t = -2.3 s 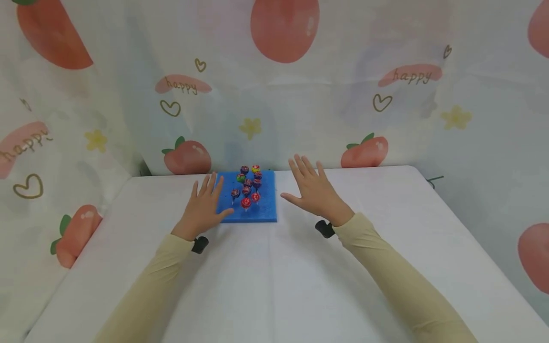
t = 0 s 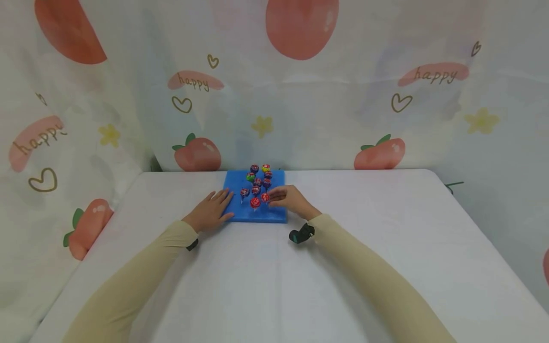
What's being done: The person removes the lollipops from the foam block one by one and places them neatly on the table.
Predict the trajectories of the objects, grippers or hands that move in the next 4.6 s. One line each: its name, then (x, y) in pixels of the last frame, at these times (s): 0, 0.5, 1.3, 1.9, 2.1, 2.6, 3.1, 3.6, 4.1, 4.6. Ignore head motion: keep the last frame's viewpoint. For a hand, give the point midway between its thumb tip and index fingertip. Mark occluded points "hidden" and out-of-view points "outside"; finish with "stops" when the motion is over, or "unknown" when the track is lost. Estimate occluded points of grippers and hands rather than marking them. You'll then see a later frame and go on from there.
pink lollipop: (265, 198) (264, 196) (267, 189) (269, 187) (272, 185) (284, 185) (308, 183) (319, 183) (323, 185) (317, 183)
right hand: (278, 199) (276, 199) (277, 194) (278, 191) (280, 190) (291, 190) (313, 190) (326, 191) (331, 192) (325, 190)

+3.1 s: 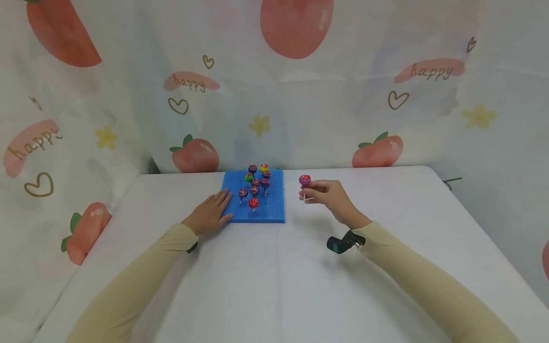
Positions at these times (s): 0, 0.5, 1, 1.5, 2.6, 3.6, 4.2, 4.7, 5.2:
pink lollipop: (305, 182) (317, 182) (321, 184) (315, 182) (304, 187) (303, 192) stops
right hand: (311, 189) (324, 190) (330, 191) (324, 189) (314, 193) (314, 199) stops

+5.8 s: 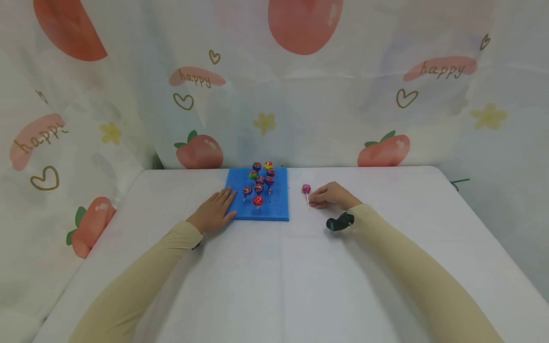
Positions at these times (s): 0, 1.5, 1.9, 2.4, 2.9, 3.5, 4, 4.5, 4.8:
right hand: (320, 199) (298, 181) (288, 183) (282, 187) (281, 188) (280, 186) (280, 185) (281, 181) (282, 180)

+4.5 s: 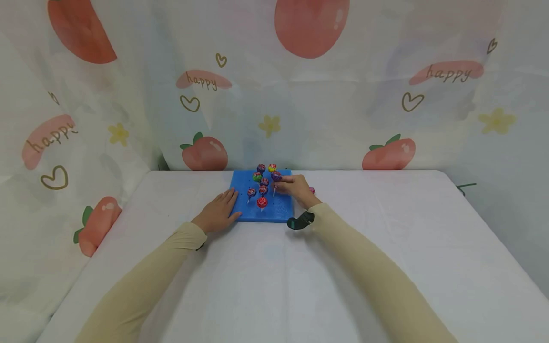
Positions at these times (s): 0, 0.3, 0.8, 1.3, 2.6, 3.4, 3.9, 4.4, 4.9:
purple lollipop: (276, 178) (278, 178) (282, 182) (287, 184) (322, 183) (324, 189) stops
right hand: (285, 183) (286, 182) (290, 186) (294, 190) (330, 188) (334, 192) (333, 195) stops

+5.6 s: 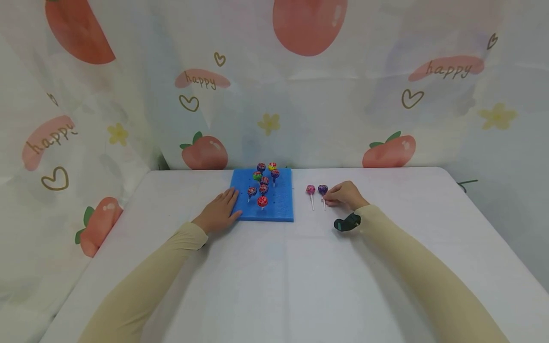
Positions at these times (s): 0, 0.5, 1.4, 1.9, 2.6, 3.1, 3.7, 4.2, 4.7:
right hand: (335, 196) (336, 195) (339, 187) (335, 176) (310, 172) (293, 174) (286, 178) stops

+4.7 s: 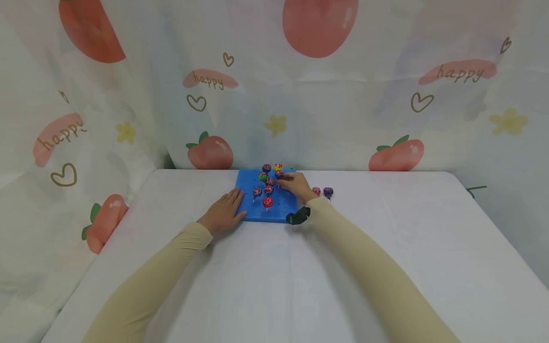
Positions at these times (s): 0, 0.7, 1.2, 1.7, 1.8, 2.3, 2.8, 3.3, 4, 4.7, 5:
dark purple and red lollipop: (280, 176) (280, 174) (280, 173) (280, 174) (280, 174) (282, 171) (282, 175) (283, 176) (296, 176) (311, 174) (316, 174)
right hand: (288, 180) (287, 177) (287, 176) (288, 177) (288, 176) (288, 175) (288, 179) (290, 181) (302, 182) (316, 181) (322, 181)

